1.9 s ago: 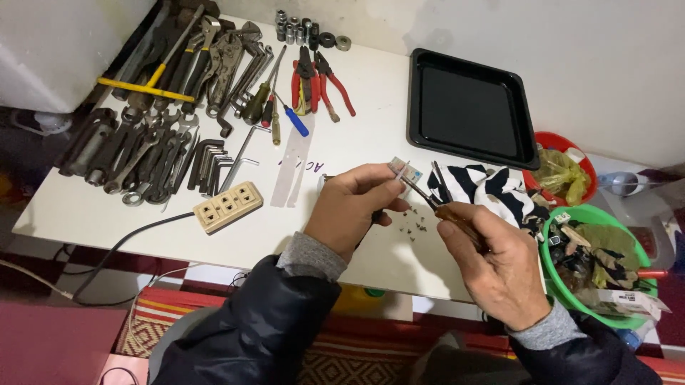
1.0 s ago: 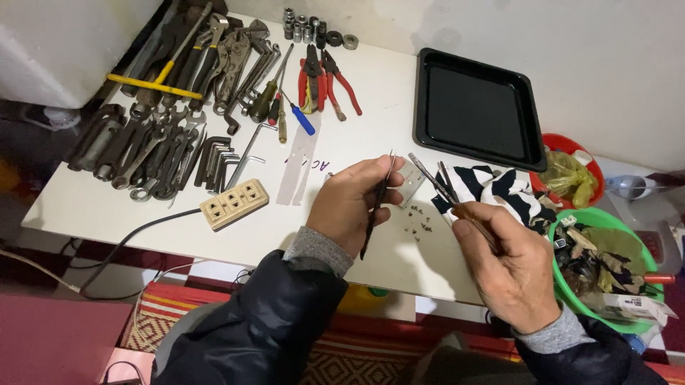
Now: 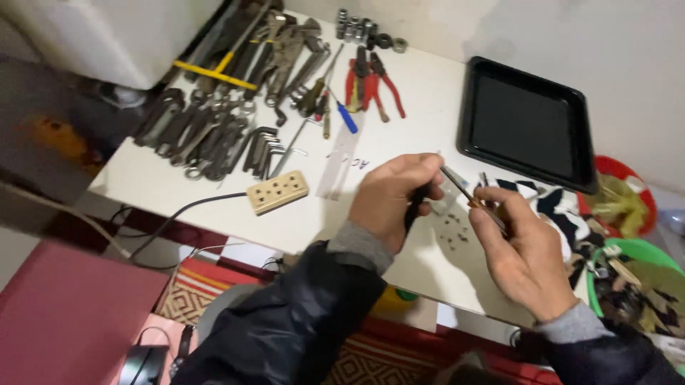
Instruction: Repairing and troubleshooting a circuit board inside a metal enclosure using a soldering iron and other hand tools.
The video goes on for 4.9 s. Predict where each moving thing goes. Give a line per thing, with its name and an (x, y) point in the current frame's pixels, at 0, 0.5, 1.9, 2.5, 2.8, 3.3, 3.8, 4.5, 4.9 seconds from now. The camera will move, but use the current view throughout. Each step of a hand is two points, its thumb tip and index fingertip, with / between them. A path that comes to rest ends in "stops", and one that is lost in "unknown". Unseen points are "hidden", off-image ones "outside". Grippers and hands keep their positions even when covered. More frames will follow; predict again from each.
orange-handled screwdriver: (476, 203) (359, 125) (334, 144) stops
black tweezers: (415, 203) (377, 196) (451, 194) (504, 249) (453, 271) (447, 267) (507, 250) (515, 256) (564, 258)
metal enclosure with circuit board: hidden (384, 208) (384, 208) (391, 200) (389, 203) (406, 195) (477, 165) (491, 153) (470, 152)
left hand: (428, 162)/(441, 160) (374, 145)/(373, 139) (394, 151)/(395, 165) (382, 190)/(362, 209) (370, 193)/(359, 197) (387, 191)/(375, 190) (465, 152)/(445, 150) (446, 114)/(480, 129) (418, 127)/(478, 136)
right hand: (478, 216)/(479, 196) (360, 131)/(361, 121) (433, 196)/(436, 178) (503, 233)/(489, 242) (451, 229)/(440, 257) (438, 220)/(427, 242) (506, 196)/(502, 230) (537, 200)/(494, 219) (605, 214)/(545, 210)

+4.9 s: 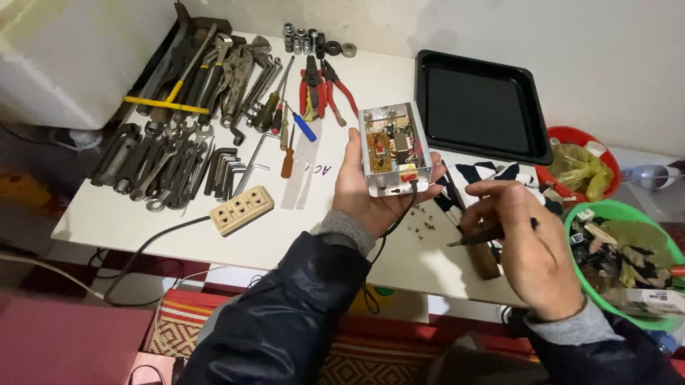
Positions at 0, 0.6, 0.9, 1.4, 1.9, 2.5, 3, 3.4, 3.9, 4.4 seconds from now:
black tweezers: (490, 234) (502, 226) (505, 208) (517, 220) (486, 214) (498, 211) (494, 215) (494, 208) (497, 197) (497, 216)
metal enclosure with circuit board: (394, 148) (400, 142) (398, 142) (402, 145) (413, 150) (415, 153) (424, 158) (428, 163) (420, 159) (418, 158)
left hand: (349, 131)/(409, 131) (351, 126)/(412, 118) (352, 126)/(409, 117) (362, 132)/(405, 117) (381, 140)/(411, 132) (391, 146)/(418, 135) (407, 160)/(418, 140) (413, 167)/(419, 143) (396, 150)/(427, 147) (390, 144)/(427, 139)
right hand: (513, 188)/(471, 192) (479, 218)/(478, 198) (490, 219)/(498, 189) (498, 226)/(504, 203) (467, 222)/(473, 203) (485, 210)/(488, 198) (479, 214)/(485, 202) (481, 206)/(482, 196) (505, 194)/(506, 189) (485, 224)/(492, 212)

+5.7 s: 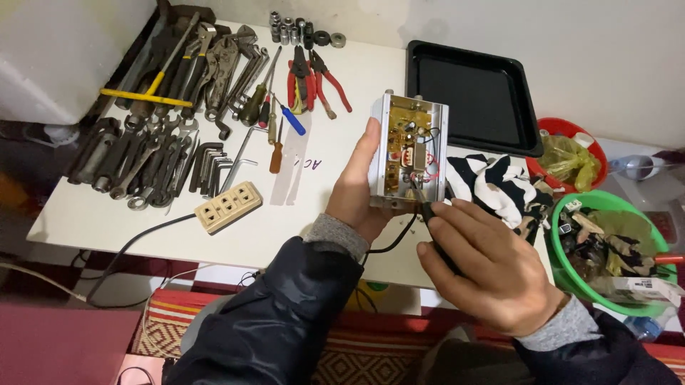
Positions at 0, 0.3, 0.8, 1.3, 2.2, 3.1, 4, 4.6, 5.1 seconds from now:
black tweezers: (436, 227) (458, 234) (508, 201) (511, 195) (510, 216) (513, 216) (518, 181) (535, 180) (503, 205)
left hand: (369, 124)/(404, 117) (371, 126)/(403, 118) (375, 133)/(408, 129) (383, 138)/(407, 132) (389, 136)/(423, 124) (387, 132)/(420, 129) (384, 133)/(427, 126) (382, 131)/(413, 121) (393, 135)/(428, 138)
right hand: (426, 260)/(425, 251) (444, 257)/(447, 238) (513, 207)/(513, 193) (517, 195)/(514, 189) (459, 213)/(473, 196) (473, 215)/(487, 200) (505, 185)/(517, 169) (519, 183)/(528, 167) (470, 209)/(477, 194)

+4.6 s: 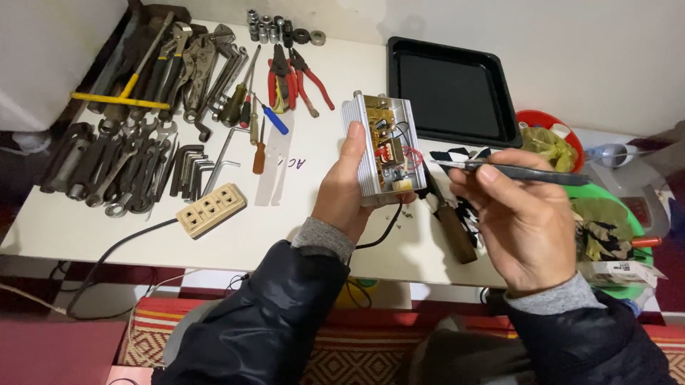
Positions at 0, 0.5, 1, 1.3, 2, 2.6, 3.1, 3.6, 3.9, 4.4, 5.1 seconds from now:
black tweezers: (505, 171) (477, 197) (485, 178) (478, 178) (481, 179) (472, 177) (470, 177) (499, 172) (490, 180) (481, 178) (479, 178)
metal enclosure with circuit board: (385, 148) (388, 150) (396, 154) (397, 155) (397, 154) (395, 149) (393, 144) (389, 142) (385, 141) (386, 142) (390, 146)
left hand: (355, 129)/(386, 118) (367, 133)/(402, 134) (373, 135)/(409, 140) (367, 134)/(400, 135) (368, 135)/(404, 141) (354, 125)/(395, 121) (351, 122)/(390, 115) (357, 126)/(396, 129) (362, 132)/(384, 124) (378, 145)/(383, 121) (392, 156)/(388, 120)
right hand: (490, 175)/(499, 159) (446, 203)/(451, 187) (458, 187)/(464, 168) (468, 185)/(466, 168) (462, 191)/(466, 173) (468, 183)/(465, 170) (474, 182)/(472, 165) (489, 177)/(497, 159) (472, 184)/(481, 165) (467, 181)/(470, 165) (468, 179)/(470, 163)

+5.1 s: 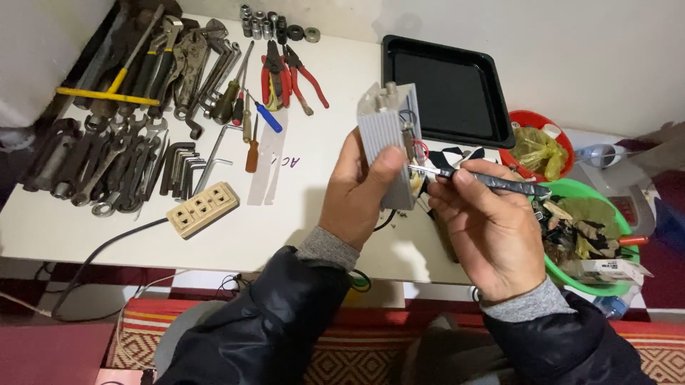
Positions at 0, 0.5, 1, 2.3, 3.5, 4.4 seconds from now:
black tweezers: (479, 180) (483, 180) (486, 180) (477, 176) (475, 212) (473, 211)
left hand: (392, 156)/(388, 119) (386, 153)/(386, 119) (396, 160)/(386, 117) (388, 162)/(385, 125) (369, 143)/(387, 128) (372, 147)/(387, 133)
right hand: (468, 180)/(470, 164) (470, 182)/(474, 166) (468, 181)/(474, 166) (463, 177)/(464, 167) (435, 209)/(447, 196) (436, 205)/(443, 194)

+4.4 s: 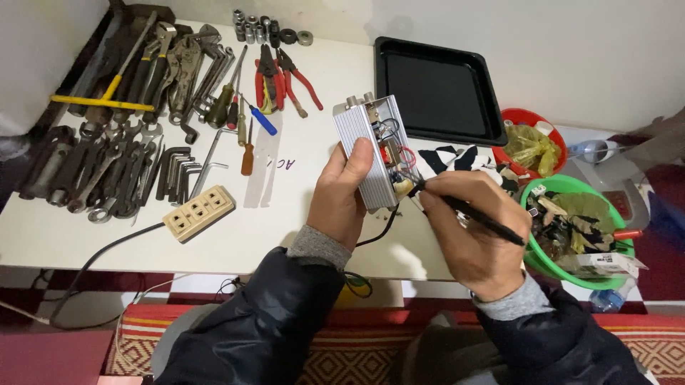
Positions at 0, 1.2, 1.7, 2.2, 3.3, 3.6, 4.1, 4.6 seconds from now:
black tweezers: (460, 206) (445, 216) (462, 209) (433, 220) (467, 189) (475, 181) (489, 182) (490, 186)
metal enclosure with circuit board: (375, 152) (379, 155) (374, 151) (373, 150) (368, 138) (364, 141) stops
left hand: (360, 145)/(377, 133) (363, 148)/(374, 132) (359, 142)/(375, 127) (356, 135)/(376, 133) (361, 150)/(367, 117) (343, 145)/(360, 119) (339, 144)/(370, 120) (326, 142)/(360, 116)
right hand: (425, 201)/(430, 190) (424, 210)/(416, 193) (431, 196)/(434, 189) (414, 205)/(408, 200) (433, 182)/(440, 169) (444, 178)/(455, 167) (453, 179)/(465, 168) (453, 184)/(465, 170)

